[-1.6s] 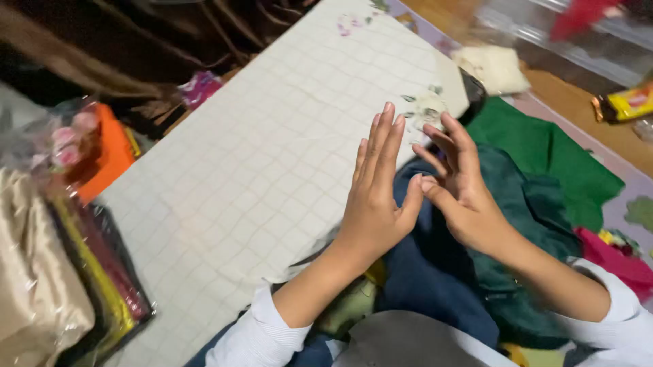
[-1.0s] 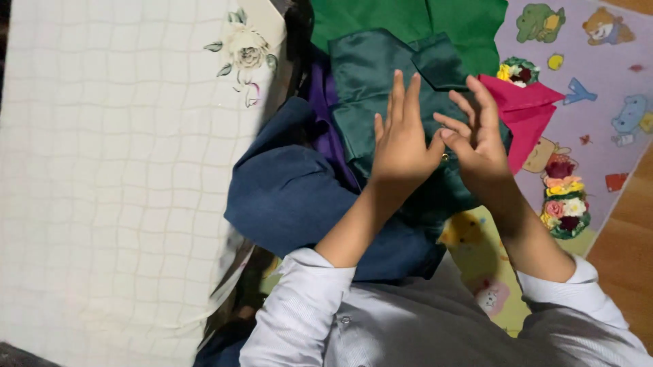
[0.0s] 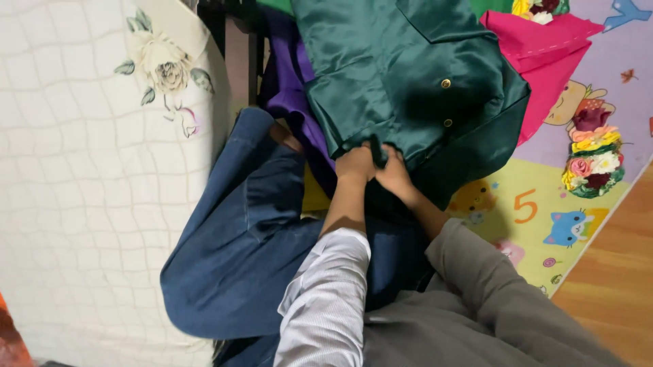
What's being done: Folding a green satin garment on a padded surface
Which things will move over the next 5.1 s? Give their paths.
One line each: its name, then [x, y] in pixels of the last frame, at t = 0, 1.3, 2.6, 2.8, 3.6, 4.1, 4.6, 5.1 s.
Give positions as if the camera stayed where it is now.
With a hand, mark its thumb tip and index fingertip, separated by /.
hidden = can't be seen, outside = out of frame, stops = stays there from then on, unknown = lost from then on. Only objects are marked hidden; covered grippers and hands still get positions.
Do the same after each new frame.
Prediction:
dark green satin shirt with gold buttons: [413, 82] [438, 105] [347, 90] [275, 135] [96, 133] [20, 275] [11, 299] [35, 203]
left hand: [367, 166]/[365, 147] [401, 153]/[401, 151] [336, 67]/[341, 26] [295, 96]/[297, 56] [161, 250]/[168, 230] [102, 345]/[137, 309] [114, 358]/[161, 328] outside/[35, 344]
right hand: [372, 167]/[382, 144] [404, 157]/[406, 165] [406, 78]/[420, 56] [335, 100]/[341, 88] [174, 217]/[175, 218] [132, 236]/[72, 257] [48, 305]/outside [99, 215]/[90, 200]

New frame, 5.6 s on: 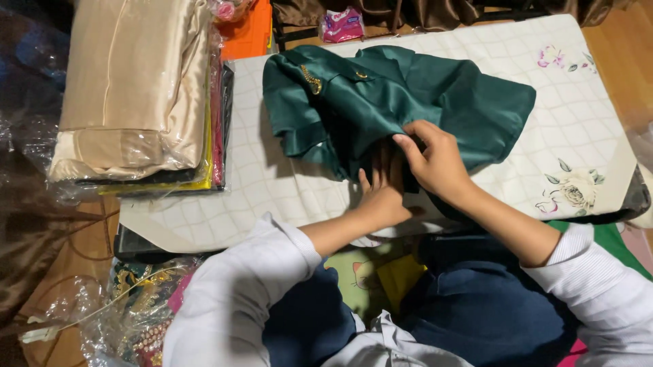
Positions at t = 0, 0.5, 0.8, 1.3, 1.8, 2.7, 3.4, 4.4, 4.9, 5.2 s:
dark green satin shirt with gold buttons: [393, 107] [385, 116] [389, 110] [430, 93] [436, 86] [419, 77] [387, 83] [379, 107] [374, 111] [373, 110]
left hand: [415, 215]/[395, 187] [360, 145]/[306, 118] [361, 152]/[342, 131] [424, 79]/[424, 65] [396, 125]/[366, 126] [368, 105]/[357, 101] [366, 140]/[342, 112] [365, 189]/[363, 171] [377, 183]/[380, 150] [375, 198]/[380, 153]
right hand: [397, 139]/[401, 137] [392, 192]/[389, 127] [421, 155]/[421, 144] [437, 131]/[442, 127] [445, 124]/[453, 132] [515, 105]/[512, 98] [426, 147]/[418, 120] [423, 149]/[430, 159] [420, 147]/[432, 163] [420, 141]/[419, 147]

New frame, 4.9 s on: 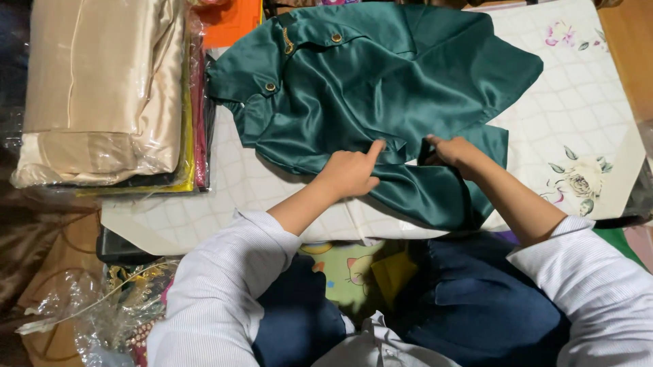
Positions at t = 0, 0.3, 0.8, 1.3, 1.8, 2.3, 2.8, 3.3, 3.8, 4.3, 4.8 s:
dark green satin shirt with gold buttons: [372, 100] [372, 99] [370, 96] [366, 92] [362, 79] [364, 82] [363, 87] [367, 82] [380, 98] [402, 97] [396, 102]
left hand: [375, 177]/[378, 143] [372, 193]/[379, 145] [367, 170]/[384, 161] [364, 177]/[382, 150] [351, 150]/[369, 133] [356, 167]/[367, 158] [323, 162]/[339, 141] [326, 146]/[327, 144] [395, 194]/[390, 178] [413, 141]/[412, 110] [452, 181]/[452, 142]
right hand: [421, 139]/[433, 155] [422, 131]/[420, 138] [406, 116]/[407, 146] [401, 91]/[406, 100] [407, 70]/[416, 75] [429, 167]/[431, 151] [440, 153]/[436, 131] [438, 139]/[425, 132] [481, 182]/[463, 173] [484, 186]/[466, 179] [483, 188]/[473, 172]

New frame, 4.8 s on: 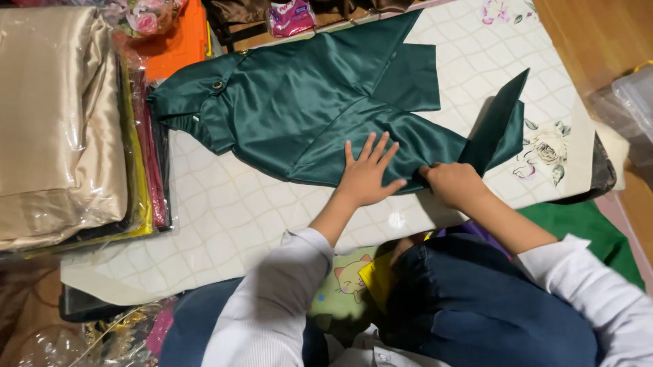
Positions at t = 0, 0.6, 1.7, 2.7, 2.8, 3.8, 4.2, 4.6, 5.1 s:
dark green satin shirt with gold buttons: [337, 112] [311, 119] [328, 127] [322, 124] [322, 124] [324, 123] [325, 118] [329, 123] [333, 118]
left hand: [402, 184]/[396, 145] [315, 181]/[326, 180] [385, 203]/[385, 205] [349, 169]/[320, 143] [348, 171]/[313, 145] [331, 156]/[306, 133] [376, 159]/[378, 130] [379, 160]/[378, 134] [443, 174]/[449, 147]
right hand: [436, 186]/[425, 170] [388, 184]/[395, 177] [440, 174]/[462, 165] [370, 161]/[371, 133] [373, 160]/[377, 132] [377, 139]/[383, 111] [377, 161]/[375, 126] [408, 172]/[418, 142] [495, 180]/[538, 162]

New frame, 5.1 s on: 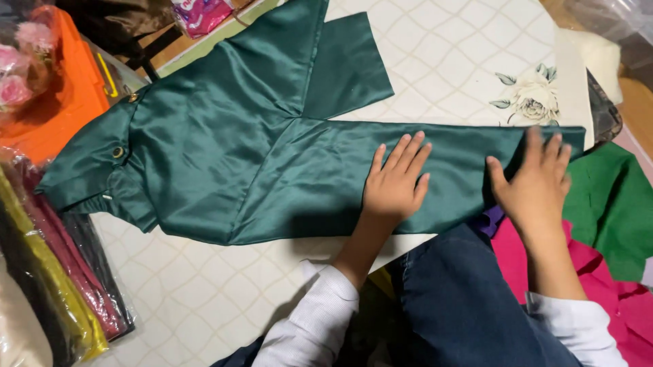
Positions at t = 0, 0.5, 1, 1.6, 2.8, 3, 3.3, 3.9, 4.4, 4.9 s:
left hand: [427, 175]/[426, 142] [413, 140]/[404, 130] [421, 149]/[426, 138] [428, 159]/[430, 125] [429, 174]/[426, 140] [403, 171]/[391, 136] [324, 178]/[288, 162] [309, 165]/[286, 138] [351, 162]/[346, 132] [335, 184]/[312, 158]
right hand: [490, 163]/[536, 129] [494, 139]/[501, 131] [430, 130]/[428, 102] [533, 140]/[562, 106] [428, 171]/[424, 137] [450, 165]/[456, 129] [439, 157]/[467, 116] [379, 161]/[385, 119] [351, 165]/[339, 131] [386, 170]/[391, 130]

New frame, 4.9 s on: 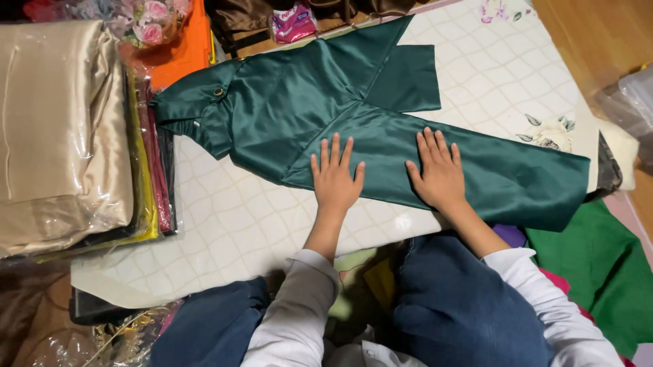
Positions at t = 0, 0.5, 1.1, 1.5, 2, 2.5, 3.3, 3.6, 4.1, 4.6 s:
dark green satin shirt with gold buttons: [337, 120] [338, 124] [343, 120] [338, 120] [341, 118] [338, 116] [293, 124] [291, 122] [284, 125] [296, 125]
left hand: [363, 165]/[351, 140] [363, 173]/[350, 148] [385, 162]/[382, 134] [344, 156]/[331, 133] [395, 178]/[402, 151] [390, 181]/[389, 154] [326, 179]/[326, 155] [297, 214]/[319, 205] [339, 150]/[342, 110] [324, 172]/[340, 159]
right hand: [407, 164]/[419, 134] [408, 170]/[419, 140] [390, 164]/[396, 139] [416, 155]/[430, 131] [408, 158]/[420, 129] [433, 146]/[436, 141] [373, 125]/[357, 148] [363, 104]/[362, 113] [358, 121]/[355, 119] [411, 101]/[415, 105]

